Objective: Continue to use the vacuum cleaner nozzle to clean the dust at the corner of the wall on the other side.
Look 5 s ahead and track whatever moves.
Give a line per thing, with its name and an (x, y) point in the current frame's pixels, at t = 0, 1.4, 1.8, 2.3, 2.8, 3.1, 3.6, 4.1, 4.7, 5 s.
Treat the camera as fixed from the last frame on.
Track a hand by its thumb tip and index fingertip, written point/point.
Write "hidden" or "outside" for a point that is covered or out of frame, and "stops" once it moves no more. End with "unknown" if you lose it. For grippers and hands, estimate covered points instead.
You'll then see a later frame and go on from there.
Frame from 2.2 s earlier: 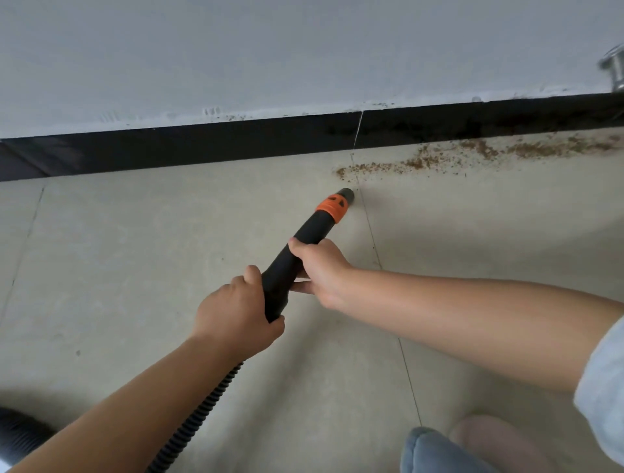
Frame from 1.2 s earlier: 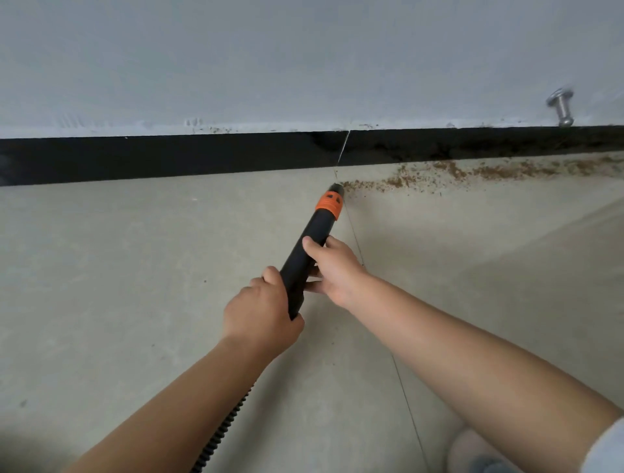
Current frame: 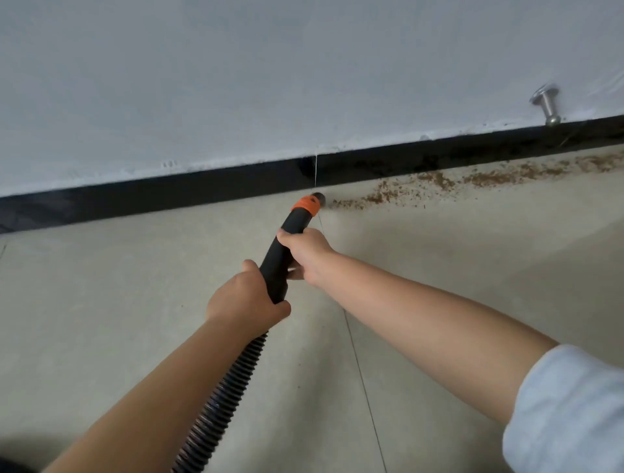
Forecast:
black vacuum hose nozzle with orange collar: (289, 233) (302, 219) (319, 242) (320, 221) (361, 242) (358, 225) (352, 221) (367, 217) (368, 206) (356, 213)
left hand: (281, 297)/(256, 282) (296, 283)/(273, 268) (308, 307)/(285, 286) (317, 277)/(295, 259) (347, 304)/(328, 283) (346, 284)/(327, 265) (341, 283)/(320, 263) (358, 275)/(338, 255) (362, 264)/(341, 248) (352, 280)/(328, 265)
right hand: (277, 230)/(285, 235) (292, 219)/(299, 227) (307, 237)/(318, 240) (307, 216)/(317, 222) (349, 239)/(354, 242) (343, 223)/(352, 226) (339, 220)/(346, 226) (357, 212)/(357, 220) (359, 203)/(362, 209) (345, 214)/(352, 217)

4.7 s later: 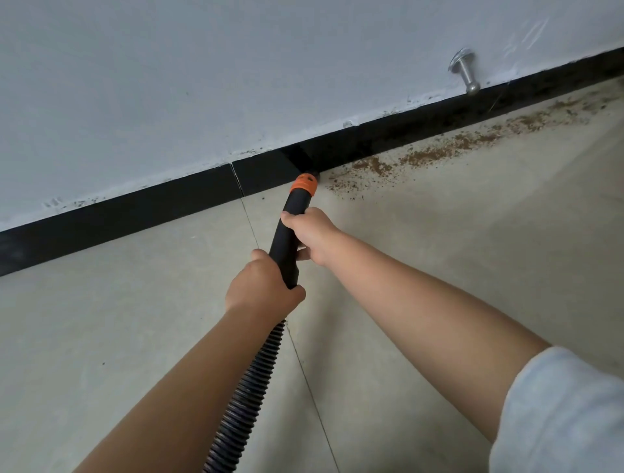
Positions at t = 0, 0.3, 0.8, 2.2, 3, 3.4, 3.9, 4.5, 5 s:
black vacuum hose nozzle with orange collar: (292, 216) (277, 227) (214, 261) outside (148, 395) (149, 370) (185, 299) outside hidden
left hand: (293, 283)/(266, 270) (282, 305)/(251, 294) (221, 335)/(199, 316) outside outside outside/(96, 463) (143, 416)/(136, 390) outside unknown
right hand: (282, 215)/(291, 218) (268, 230)/(281, 229) (206, 255)/(218, 254) outside (144, 379)/(163, 368) (139, 361)/(148, 356) (178, 291)/(194, 282) outside unknown

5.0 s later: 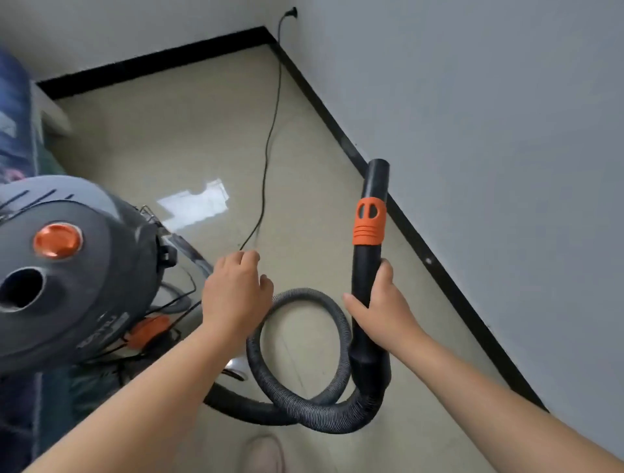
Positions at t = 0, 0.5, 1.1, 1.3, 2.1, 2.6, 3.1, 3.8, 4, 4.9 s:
black vacuum hose nozzle with orange collar: (366, 273) (223, 224) (113, 214) (61, 212) (38, 218) (57, 241) (127, 333) outside outside outside
gray canister vacuum cleaner with orange knobs: (63, 273) (63, 273) (84, 272) (87, 275) (107, 274) (116, 279) (173, 329) (205, 429) (211, 418) (214, 392)
left hand: (261, 266)/(254, 248) (27, 303)/(28, 288) outside outside outside outside outside/(4, 383) outside outside outside
right hand: (342, 288)/(363, 260) (197, 212)/(224, 209) (79, 220)/(115, 214) (35, 231)/(55, 216) (12, 238)/(8, 223) (26, 252)/(28, 228) (99, 355)/(104, 315) outside outside outside

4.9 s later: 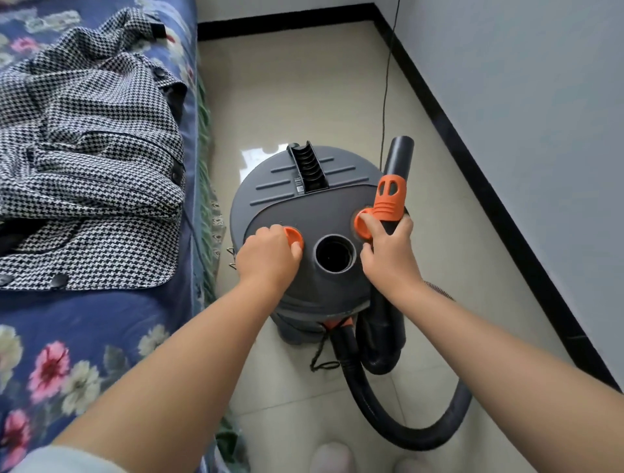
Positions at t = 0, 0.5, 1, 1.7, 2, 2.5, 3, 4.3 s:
black vacuum hose nozzle with orange collar: (386, 239) (519, 292) outside (577, 434) (552, 396) (559, 407) (547, 416) (559, 407)
gray canister vacuum cleaner with orange knobs: (317, 234) (293, 235) (293, 235) (293, 235) hidden hidden hidden hidden
left hand: (293, 235)/(274, 233) (365, 272)/(350, 258) outside (541, 442)/(538, 420) (515, 399)/(516, 384) (531, 405)/(530, 392) (514, 419)/(515, 403) (527, 420)/(527, 404)
right hand: (367, 242)/(362, 210) (514, 270)/(526, 244) outside (584, 427)/(587, 437) (557, 392)/(560, 395) (562, 404)/(564, 404) (553, 412)/(553, 411) (563, 400)/(557, 399)

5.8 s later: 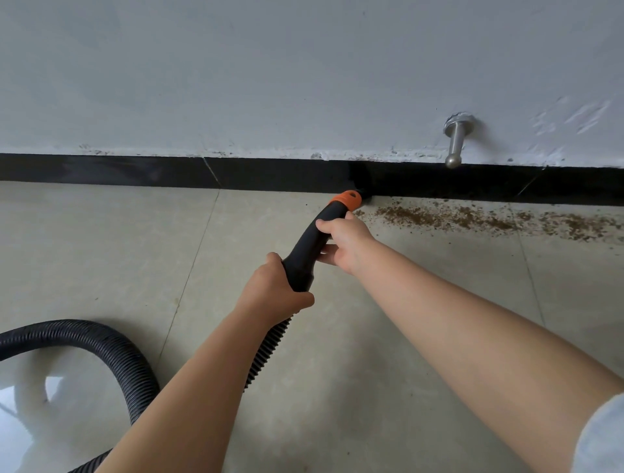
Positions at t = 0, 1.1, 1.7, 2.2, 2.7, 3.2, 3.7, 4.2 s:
black vacuum hose nozzle with orange collar: (318, 234) (262, 245) (327, 236) (219, 241) (277, 238) (172, 256) (170, 262) (194, 251)
left hand: (306, 295)/(286, 275) (256, 310)/(231, 292) (320, 293)/(295, 276) (223, 309)/(194, 297) (272, 296)/(247, 283) (175, 325)/(143, 317) (167, 323)/(143, 312) (177, 307)/(156, 291)
right hand: (313, 227)/(333, 214) (255, 238)/(278, 225) (320, 226)/(333, 217) (212, 238)/(238, 221) (275, 231)/(293, 216) (159, 260)/(191, 237) (164, 256)/(189, 240) (191, 242)/(214, 230)

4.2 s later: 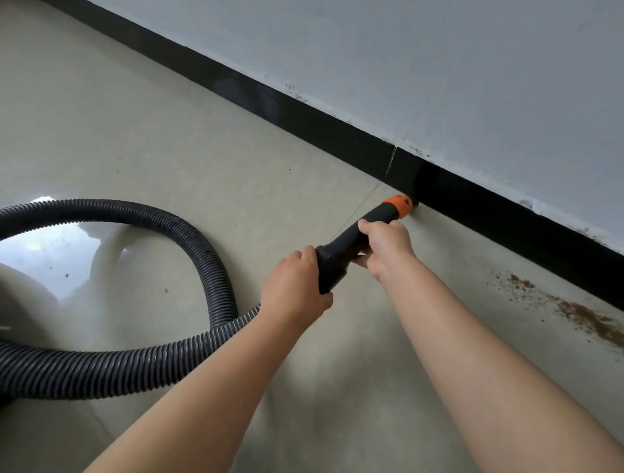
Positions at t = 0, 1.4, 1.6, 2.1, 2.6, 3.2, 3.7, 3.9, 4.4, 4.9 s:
black vacuum hose nozzle with orange collar: (358, 236) (252, 207) (220, 235) (158, 298) (312, 270) (478, 329) (470, 316) (482, 306) (424, 329) (440, 311)
left hand: (325, 282)/(311, 256) (239, 255)/(218, 237) (212, 292)/(185, 273) (157, 375)/(117, 354) (289, 347)/(266, 310) (447, 411)/(432, 368) (442, 397)/(423, 356) (454, 383)/(435, 346) (368, 400)/(360, 357) (412, 393)/(395, 354)
right hand: (356, 225)/(374, 222) (246, 196)/(283, 179) (215, 223)/(256, 204) (149, 281)/(198, 251) (300, 256)/(346, 244) (467, 309)/(507, 302) (455, 296)/(500, 284) (469, 289)/(510, 278) (412, 317)/(466, 311) (428, 295)/(472, 280)

